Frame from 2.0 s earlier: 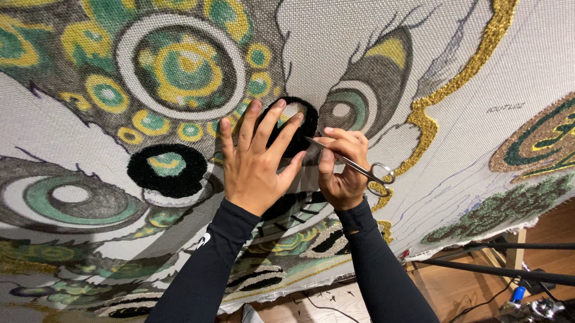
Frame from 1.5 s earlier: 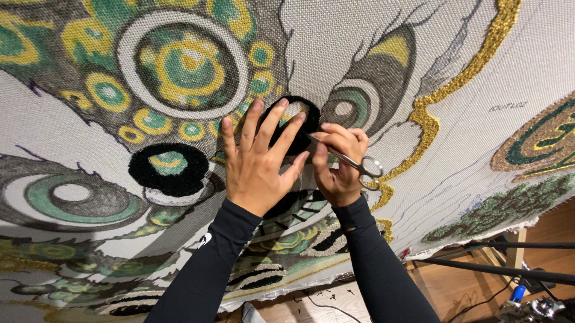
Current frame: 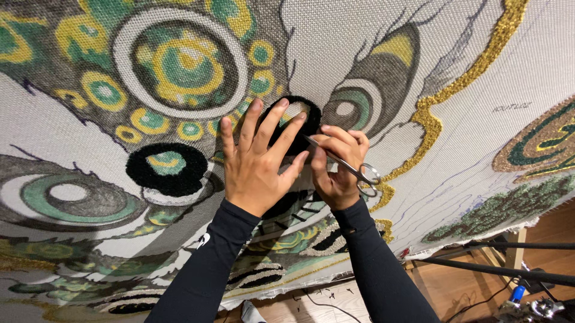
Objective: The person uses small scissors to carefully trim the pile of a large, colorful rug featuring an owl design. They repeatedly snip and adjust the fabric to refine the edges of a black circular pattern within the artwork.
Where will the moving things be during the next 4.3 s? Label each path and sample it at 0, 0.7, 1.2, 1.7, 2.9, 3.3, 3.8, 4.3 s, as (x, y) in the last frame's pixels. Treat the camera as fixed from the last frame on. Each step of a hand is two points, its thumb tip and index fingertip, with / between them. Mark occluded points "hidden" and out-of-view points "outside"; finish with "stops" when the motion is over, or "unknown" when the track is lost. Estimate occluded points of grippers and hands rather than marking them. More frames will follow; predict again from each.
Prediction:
small silver scissors: (346, 164) (378, 171) (376, 168) (372, 172) (352, 173) (349, 172) (345, 176) (336, 172)
left hand: (304, 153)/(302, 117) (274, 140)/(292, 125) (289, 143)/(281, 126) (302, 152)/(281, 120) (297, 144)/(282, 120) stops
right hand: (319, 146)/(320, 143) (353, 161)/(357, 154) (361, 164)/(363, 152) (351, 165)/(353, 156) (332, 164)/(336, 157) (327, 162)/(331, 154) (323, 162)/(329, 155) (316, 155)/(320, 150)

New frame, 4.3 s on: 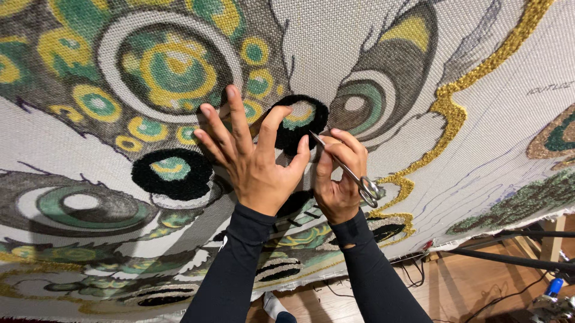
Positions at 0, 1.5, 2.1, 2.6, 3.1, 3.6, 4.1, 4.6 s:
small silver scissors: (348, 170) (345, 167) (348, 172) (343, 163) (352, 160) (341, 152) (348, 154) (350, 154)
left hand: (303, 137)/(285, 111) (289, 130)/(285, 108) (285, 130)/(285, 109) (287, 133)/(283, 110) (291, 134)/(281, 109) stops
right hand: (325, 152)/(329, 146) (322, 154)/(327, 148) (323, 155)/(329, 151) (319, 148)/(322, 144) (324, 147)/(328, 141) (314, 140)/(313, 135) (320, 143)/(322, 137) (323, 144)/(325, 139)

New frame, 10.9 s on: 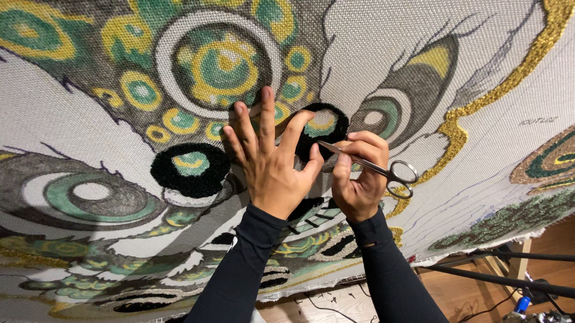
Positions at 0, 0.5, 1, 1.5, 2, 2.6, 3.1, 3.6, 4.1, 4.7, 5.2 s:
right hand: (344, 154)/(345, 149) (345, 156)/(348, 152) (347, 157)/(350, 152) (340, 151)/(341, 146) (339, 148)/(340, 143) (332, 149)/(339, 144) (341, 152)/(344, 147) stops

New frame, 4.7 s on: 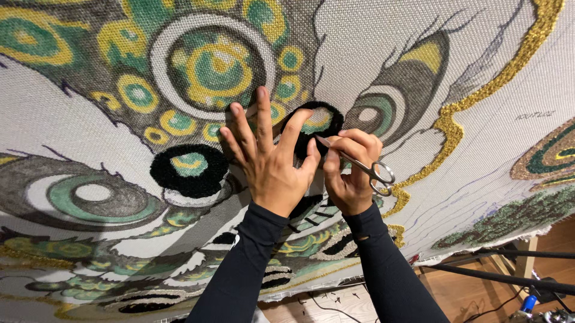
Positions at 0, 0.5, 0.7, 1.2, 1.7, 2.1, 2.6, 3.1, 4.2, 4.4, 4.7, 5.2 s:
small silver scissors: (357, 162) (361, 165) (366, 166) (363, 164) (363, 163) (366, 164) (363, 164) (364, 164) (366, 166) (363, 165) (366, 166) (370, 166)
right hand: (334, 148)/(336, 144) (337, 150)/(339, 145) (339, 156)/(343, 149) (340, 152)/(342, 146) (338, 151)/(342, 147) (340, 152)/(342, 147) (340, 151)/(341, 146) (341, 151)/(344, 147) (343, 153)/(344, 148) (340, 151)/(340, 146) (344, 154)/(344, 149) (345, 153)/(347, 147)

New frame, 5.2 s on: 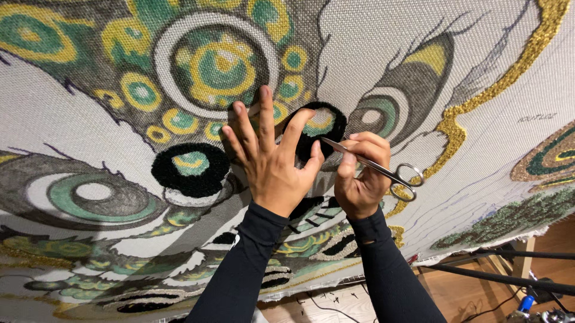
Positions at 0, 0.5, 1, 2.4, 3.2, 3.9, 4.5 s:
right hand: (347, 152)/(349, 146) (349, 155)/(351, 150) (344, 151)/(345, 146) (349, 154)/(351, 151) (349, 154)/(351, 150) (336, 147)/(340, 143) (341, 151)/(343, 148)

